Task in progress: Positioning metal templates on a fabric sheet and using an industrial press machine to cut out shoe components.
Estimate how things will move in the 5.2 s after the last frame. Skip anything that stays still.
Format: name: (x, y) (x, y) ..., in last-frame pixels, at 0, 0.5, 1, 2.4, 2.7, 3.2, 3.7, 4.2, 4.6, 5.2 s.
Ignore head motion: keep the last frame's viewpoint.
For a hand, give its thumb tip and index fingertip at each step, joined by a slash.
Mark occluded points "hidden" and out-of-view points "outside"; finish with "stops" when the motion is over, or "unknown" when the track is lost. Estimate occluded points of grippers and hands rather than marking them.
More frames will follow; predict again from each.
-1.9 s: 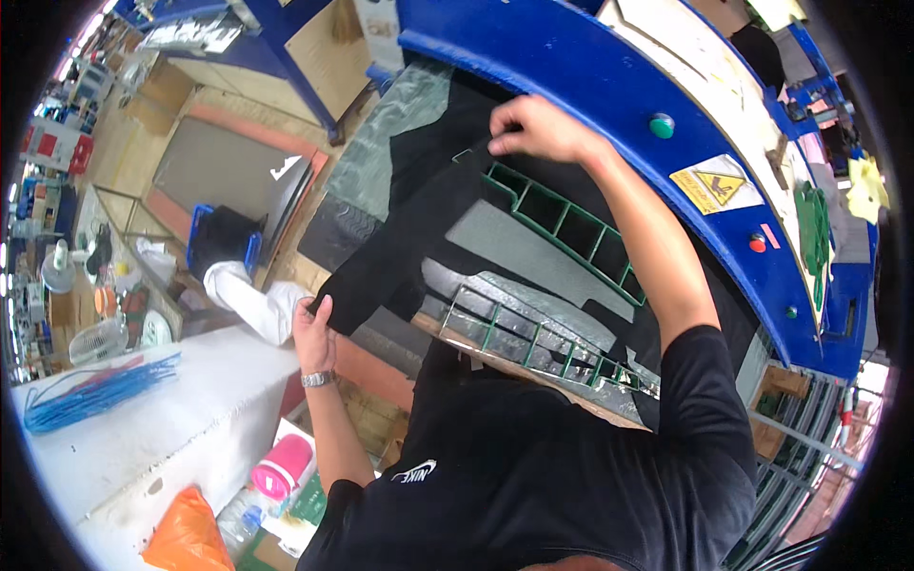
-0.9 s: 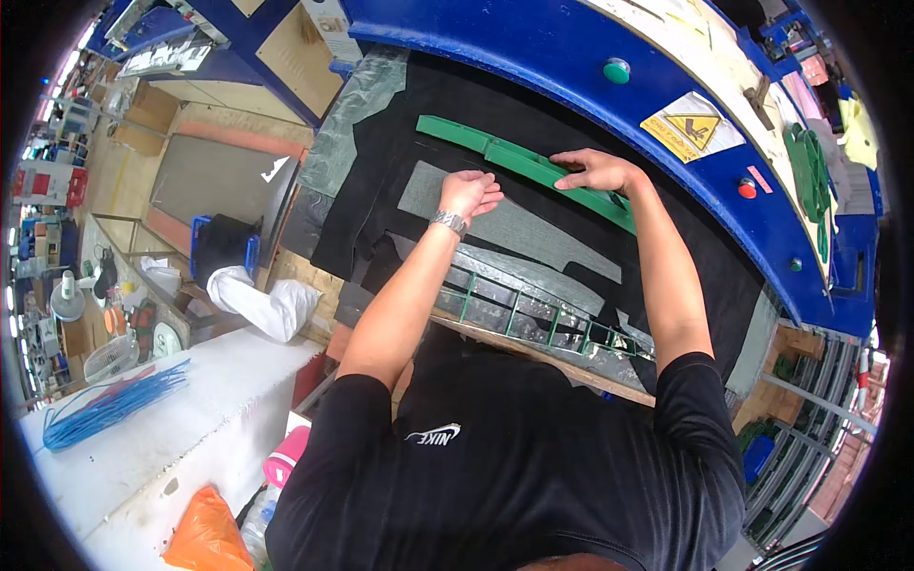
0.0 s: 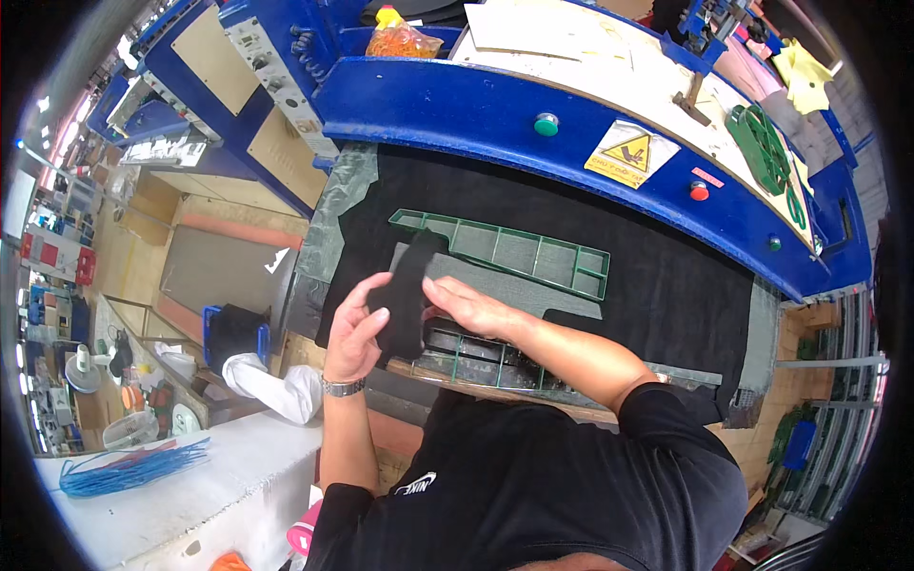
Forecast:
green ladder-shaped cutting die: (503, 250) (503, 250) (503, 250) (641, 327) (638, 323) (645, 326) (659, 321) stops
green ladder-shaped cutting die: (503, 363) (503, 363) (503, 363) (503, 363) (503, 363) (503, 363) (503, 363) (503, 363) (509, 355) (675, 269)
long black fabric cutout: (407, 293) (390, 289) (369, 268) hidden hidden hidden hidden hidden hidden hidden
left hand: (384, 313)/(388, 274) (370, 369)/(372, 337) (325, 353)/(321, 344) (588, 312)/(582, 294) (583, 309)/(582, 293) (584, 313)/(581, 294) (588, 314)/(586, 303) (573, 351)/(581, 304) (515, 383)/(529, 330) (677, 295)/(686, 250)
right hand: (419, 287)/(405, 304) (404, 187)/(410, 189) (397, 181)/(407, 161) (690, 346)/(700, 305) (716, 355)/(732, 327) (721, 361)/(735, 341) (731, 356)/(734, 343) (729, 357)/(731, 346) (727, 357)/(732, 345) (751, 321)/(747, 317)

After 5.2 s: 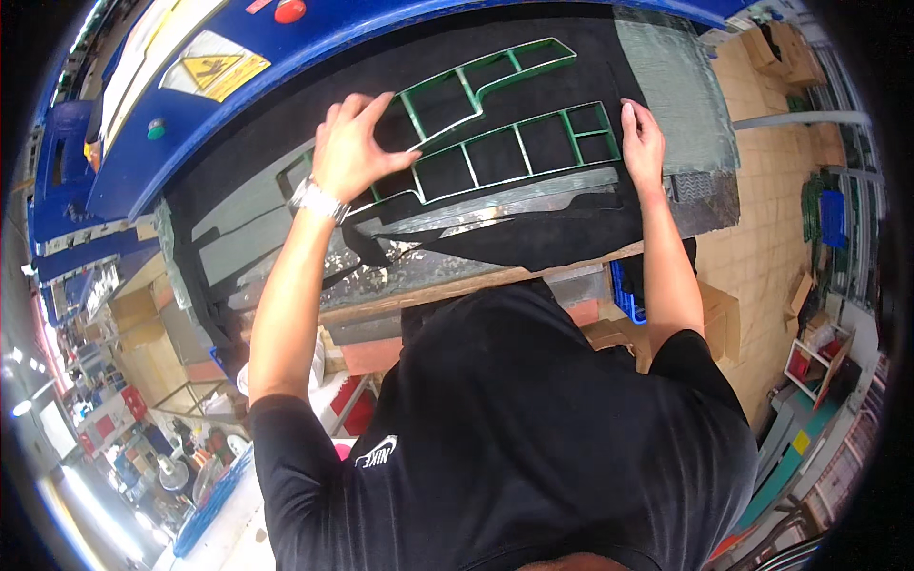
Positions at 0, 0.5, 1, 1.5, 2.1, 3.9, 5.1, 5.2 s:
green ladder-shaped cutting die: (486, 160) (486, 160) (486, 160) (486, 160) (486, 160) hidden (502, 232) (523, 259)
green ladder-shaped cutting die: (426, 111) (461, 104) (453, 107) (449, 116) (455, 117) hidden (466, 190) (466, 190)
large black fabric sheet: (386, 86) (386, 86) (386, 86) (386, 86) (386, 86) (473, 135) (374, 139) (374, 139)
sliding press cutting board: (436, 268) (436, 268) (436, 268) (436, 268) (436, 268) (397, 182) (410, 305) (410, 305)
left hand: (409, 155)/(389, 97) (461, 111)/(449, 76) (335, 163)/(336, 149) (325, 172)/(327, 156) (327, 178)/(328, 163) (419, 218)/(415, 201) (371, 242)/(374, 242) (392, 251)/(384, 252)
right hand: (627, 109)/(626, 104) (634, 105)/(627, 105) (600, 75)/(605, 70) (603, 84)/(607, 78) (612, 86)/(606, 84) (544, 203)/(551, 183) (545, 262)/(560, 260) (559, 284)/(572, 282)

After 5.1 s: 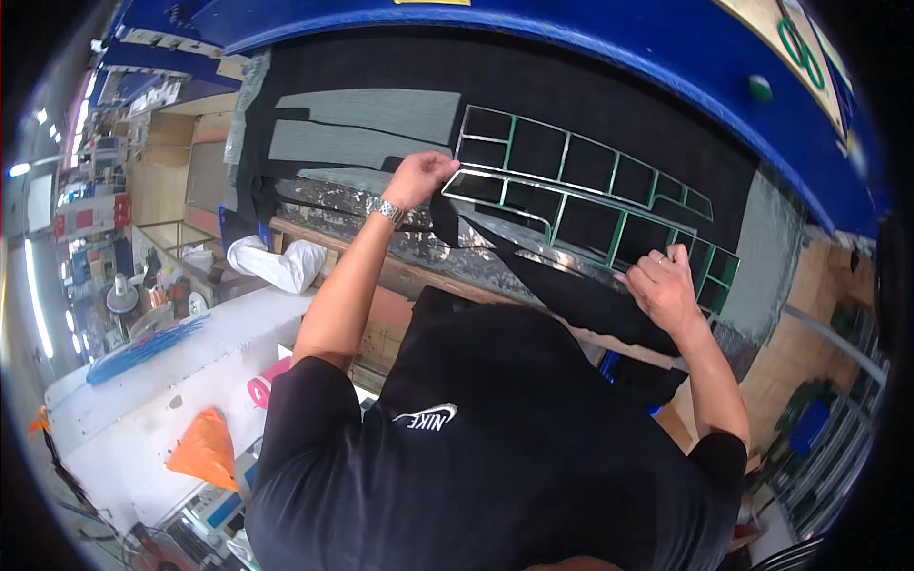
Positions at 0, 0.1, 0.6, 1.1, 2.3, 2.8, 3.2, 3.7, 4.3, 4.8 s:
green ladder-shaped cutting die: (594, 228) (597, 267) (578, 296) (574, 288) stops
green ladder-shaped cutting die: (586, 163) (586, 163) (586, 163) (586, 163) (591, 157) (619, 248) (611, 238) (611, 238) hidden hidden
long black fabric cutout: hidden (583, 215) (592, 230) (499, 201) (332, 147) stops
long black fabric cutout: hidden hidden hidden hidden hidden (595, 170) (540, 144) (343, 197) (354, 183) (405, 158)
left hand: (458, 164)/(457, 169) (473, 185)/(462, 183) (531, 213)/(526, 201) (509, 245)/(503, 183) (432, 130)/(438, 119) (492, 130)/(486, 112) (522, 112)/(531, 101) (260, 239)/(267, 232) (320, 257)/(328, 253) (303, 238)/(305, 229)
right hand: (621, 280)/(638, 286) (620, 310)/(635, 315) (600, 316)/(610, 298) (450, 147)/(437, 125) (580, 188)/(580, 118) (607, 268)/(609, 203) (578, 183)/(584, 94) (461, 125)/(474, 134) (385, 70)/(403, 52) (398, 65)/(411, 52)

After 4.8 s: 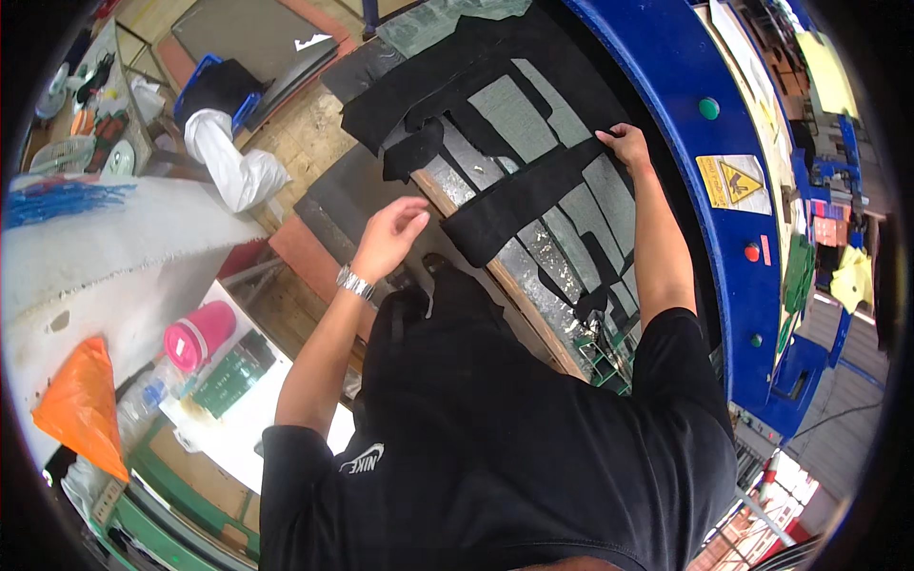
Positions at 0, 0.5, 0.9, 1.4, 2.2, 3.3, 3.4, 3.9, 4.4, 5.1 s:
long black fabric cutout: (426, 79) (426, 79) hidden hidden hidden (447, 63) (434, 66) (434, 63) (326, 214) (393, 490)
long black fabric cutout: (428, 80) (428, 80) hidden hidden hidden (449, 63) (437, 66) (437, 63) (326, 215) (393, 490)
long black fabric cutout: (523, 200) (548, 189) (462, 214) (316, 446) (364, 472) stops
long black fabric cutout: (523, 197) (546, 183) (468, 193) (316, 445) (364, 472) stops
left hand: (424, 218)/(425, 205) (533, 211)/(525, 162) (453, 281)/(429, 280) (397, 427)/(397, 427) (410, 439)/(412, 426) (399, 255)/(393, 237) (412, 269)/(405, 252) (393, 308)/(382, 295) (371, 280)/(267, 241) (451, 473)/(448, 467)
right hand: (595, 136)/(609, 138) (632, 130)/(660, 131) (505, 26)/(527, 18) (233, 458)/(221, 450) (333, 489)/(320, 489) (533, 29)/(547, 39) (521, 17)/(539, 25) outside (334, 424)/(321, 436) (371, 566)/(364, 570)

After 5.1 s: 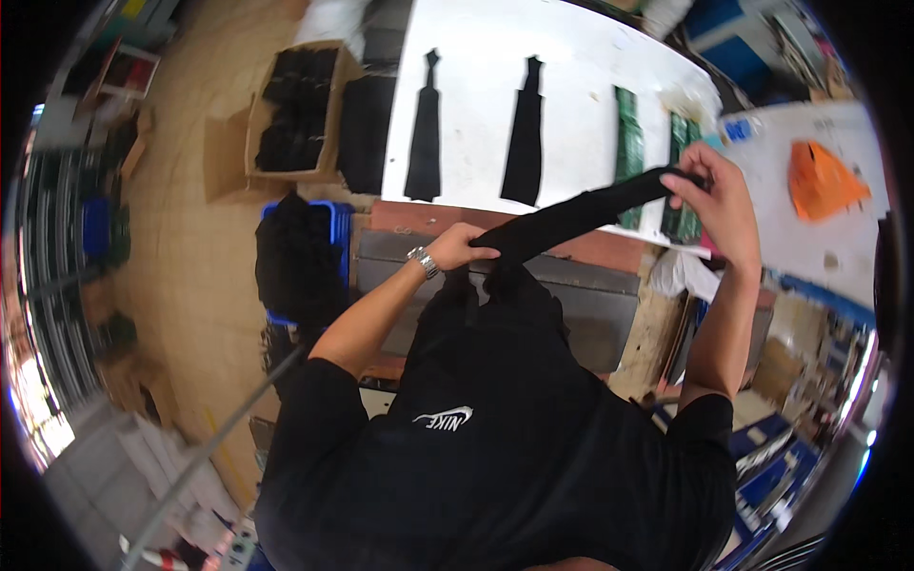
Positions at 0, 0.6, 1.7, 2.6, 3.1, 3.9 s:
green ladder-shaped cutting die: hidden hidden (423, 493) (416, 488) (417, 515) (477, 369)
green ladder-shaped cutting die: hidden hidden (432, 516) (417, 516) outside (458, 378)
long black fabric cutout: (574, 217) (433, 122) hidden hidden hidden hidden
long black fabric cutout: (574, 217) (433, 122) hidden hidden hidden hidden
left hand: (498, 261)/(494, 254) (431, 226)/(425, 224) (487, 485)/(479, 485) (426, 502)/(422, 512) outside (485, 367)/(444, 338)
right hand: (667, 180)/(683, 179) (451, 49)/(456, 36) (386, 438)/(377, 449) (437, 465)/(437, 464) (404, 494)/(401, 488) (475, 357)/(479, 349)

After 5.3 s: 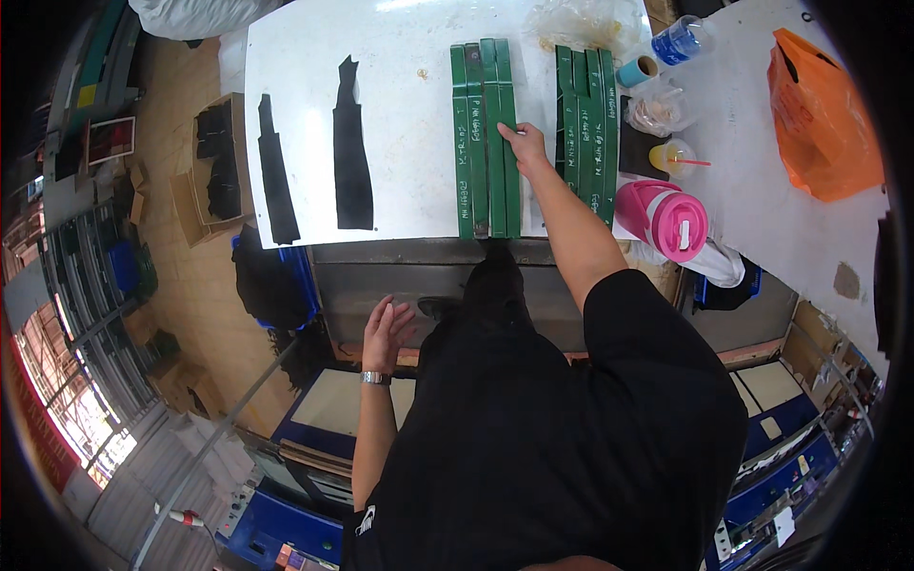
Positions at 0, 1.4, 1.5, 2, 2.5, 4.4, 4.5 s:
green cutting die with white writing: (568, 128) (585, 135) (586, 136) (545, 102) (323, 286) (408, 378) (408, 378)
left hand: (387, 306)/(390, 296) (413, 378)/(409, 375) (417, 388)/(416, 386) (416, 386)/(413, 384) (452, 476)/(451, 479) (607, 476)/(624, 476) (607, 479)/(626, 478)
right hand: (496, 124)/(504, 129) (608, 161)/(592, 150) (608, 156)/(590, 147) (561, 142)/(536, 118) (315, 367)/(292, 357) (305, 470)/(290, 458) (298, 458)/(280, 447)

